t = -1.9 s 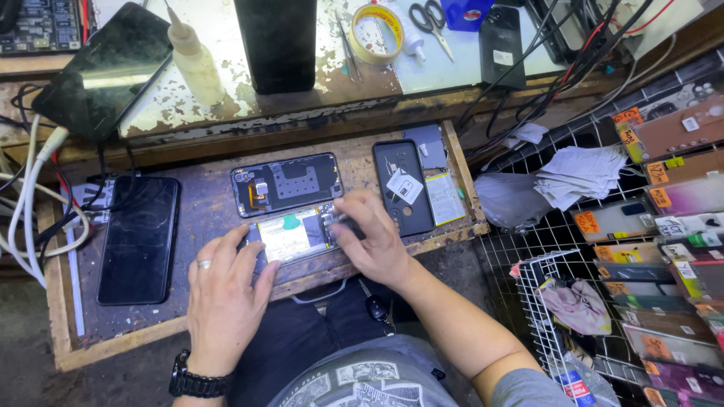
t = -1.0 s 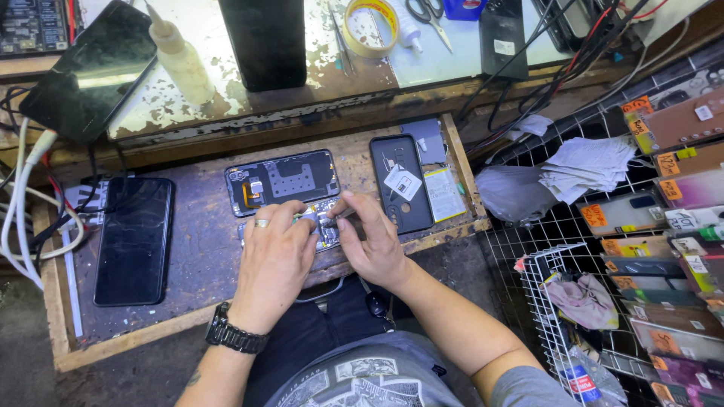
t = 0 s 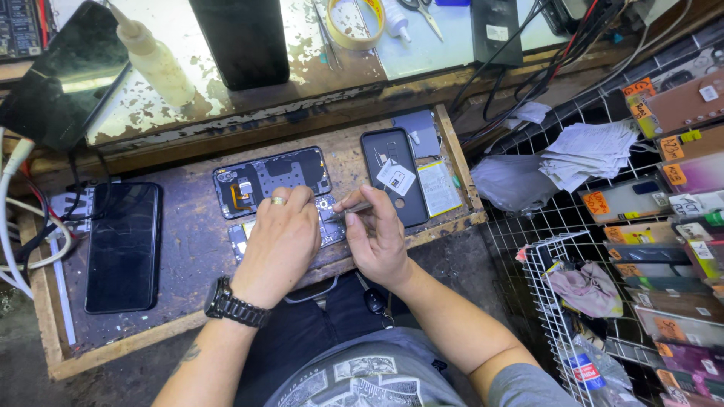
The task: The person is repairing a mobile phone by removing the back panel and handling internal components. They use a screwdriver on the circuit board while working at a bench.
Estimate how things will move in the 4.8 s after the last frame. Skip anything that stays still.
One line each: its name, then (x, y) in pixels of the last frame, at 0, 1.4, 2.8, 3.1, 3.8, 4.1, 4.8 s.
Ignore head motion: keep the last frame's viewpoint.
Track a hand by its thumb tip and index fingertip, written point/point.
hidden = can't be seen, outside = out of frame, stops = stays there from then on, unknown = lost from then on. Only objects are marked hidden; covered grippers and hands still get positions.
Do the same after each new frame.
small precision screwdriver: (355, 208) (331, 211) (346, 207) (334, 212) (339, 212) (348, 209) (337, 224)
left hand: (314, 223)/(311, 222) (303, 243)/(296, 221) (306, 226)/(303, 218) (297, 225)/(297, 215) (310, 229)/(306, 221) (294, 196)/(291, 189) (285, 262)/(271, 231)
right hand: (350, 218)/(365, 185) (329, 219)/(336, 191) (340, 216)/(356, 185) (331, 219)/(337, 190) (336, 221)/(347, 191) (343, 220)/(360, 187) (335, 233)/(344, 205)

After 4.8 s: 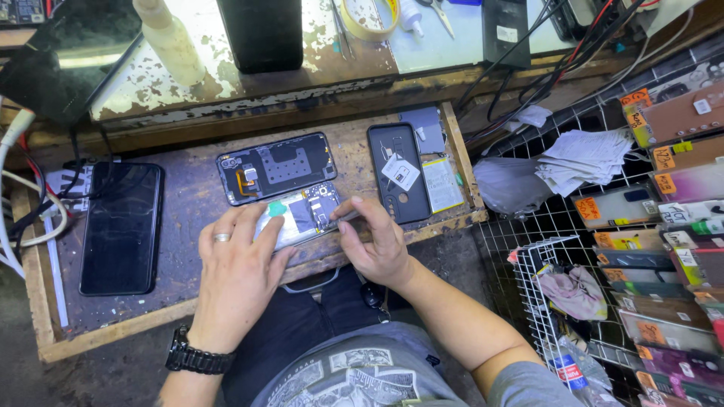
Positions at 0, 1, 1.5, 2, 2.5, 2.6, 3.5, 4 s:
small precision screwdriver: (346, 217) (346, 222) (335, 225) (339, 225) (332, 231) (334, 232) (332, 229) (332, 226)
left hand: (290, 253)/(278, 220) (288, 255)/(277, 222) (288, 255)/(278, 221) (290, 259)/(279, 226) (289, 258)/(276, 222) (291, 258)/(276, 224) (274, 261)/(256, 228) (270, 259)/(251, 229)
right hand: (342, 226)/(356, 198) (342, 229)/(352, 202) (326, 237)/(325, 215) (339, 231)/(333, 210) (336, 235)/(324, 213) (328, 242)/(321, 215) (330, 234)/(324, 212) (336, 235)/(336, 208)

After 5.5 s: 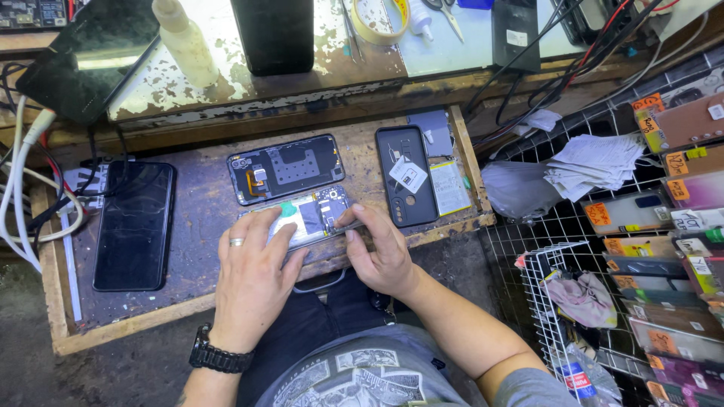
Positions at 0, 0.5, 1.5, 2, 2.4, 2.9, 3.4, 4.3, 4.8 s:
small precision screwdriver: (351, 226) (353, 224) (377, 220) (367, 222) (366, 221) (364, 223) (357, 220) stops
left hand: (303, 256)/(292, 226) (319, 251)/(310, 227) (333, 234)/(328, 230) (325, 220)/(316, 219) (323, 223)/(319, 218) (330, 242)/(324, 243) (303, 176)/(301, 171) (290, 241)/(282, 226) (287, 246)/(274, 227)
right hand: (350, 231)/(355, 204) (350, 231)/(360, 204) (376, 227)/(392, 198) (364, 227)/(374, 207) (365, 227)/(375, 206) (363, 228)/(374, 206) (355, 225)/(356, 205) (361, 226)/(355, 205) (360, 221)/(357, 198)

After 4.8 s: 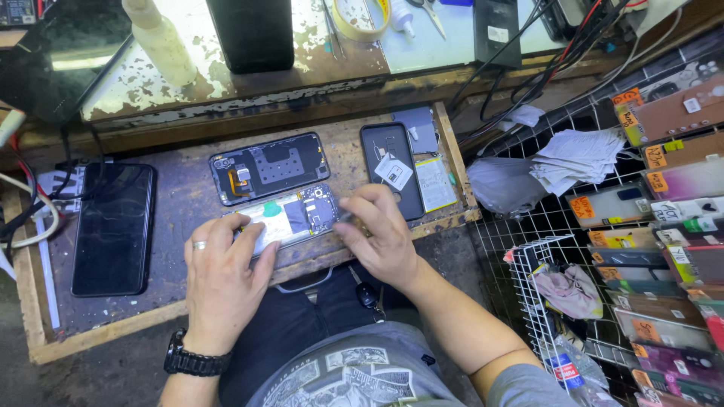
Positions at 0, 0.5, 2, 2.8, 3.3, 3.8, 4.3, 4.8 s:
small precision screwdriver: (345, 219) (345, 217) (360, 215) (364, 213) (362, 208) (376, 204) stops
left hand: (273, 249)/(260, 229) (265, 245)/(253, 229) (266, 244)/(255, 229) (268, 245)/(257, 230) (331, 235)/(324, 219) (310, 216)/(307, 208) (329, 248)/(327, 249) (298, 185)/(298, 178)
right hand: (346, 222)/(343, 199) (345, 227)/(341, 200) (357, 222)/(372, 189) (359, 222)/(373, 190) (356, 219)/(380, 183) (367, 215)/(392, 178) (372, 212)/(397, 174) (371, 216)/(397, 180)

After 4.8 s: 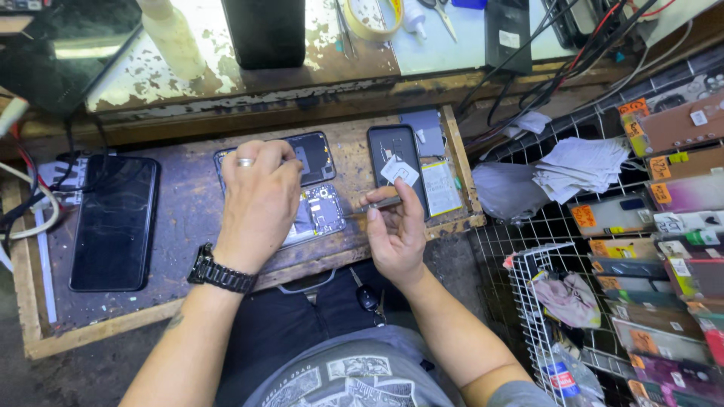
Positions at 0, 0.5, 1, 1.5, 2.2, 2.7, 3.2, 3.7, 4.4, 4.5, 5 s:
small precision screwdriver: (381, 203) (367, 211) (342, 217) (335, 216) (343, 219) (349, 217) (342, 208) (345, 209) (344, 207) (347, 208) (337, 216)
left hand: (300, 183)/(300, 176) (243, 238)/(239, 222) (249, 254)/(233, 233) stops
right hand: (372, 216)/(399, 181) (362, 217)/(382, 185) (342, 219)/(346, 199) (342, 224)/(339, 208) (346, 224)/(350, 206) (344, 216)/(357, 200) (342, 220)/(339, 197) (345, 209)/(346, 188) (350, 210)/(346, 188) (350, 209)/(348, 191) (343, 218)/(337, 197)

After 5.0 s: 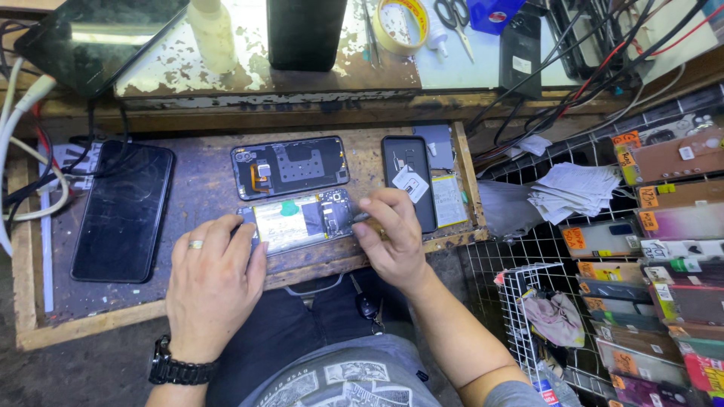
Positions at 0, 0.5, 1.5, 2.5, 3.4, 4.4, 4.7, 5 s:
small precision screwdriver: (360, 217) (370, 210) (373, 197) (368, 191) (366, 192) (364, 195) (363, 197) (369, 194)
right hand: (364, 219)/(363, 198) (369, 220)/(382, 187) (368, 204)/(385, 173) (361, 200)/(367, 175) (364, 197)/(367, 173) (365, 199)/(363, 175) (361, 204)/(362, 178) (366, 200)/(370, 173)

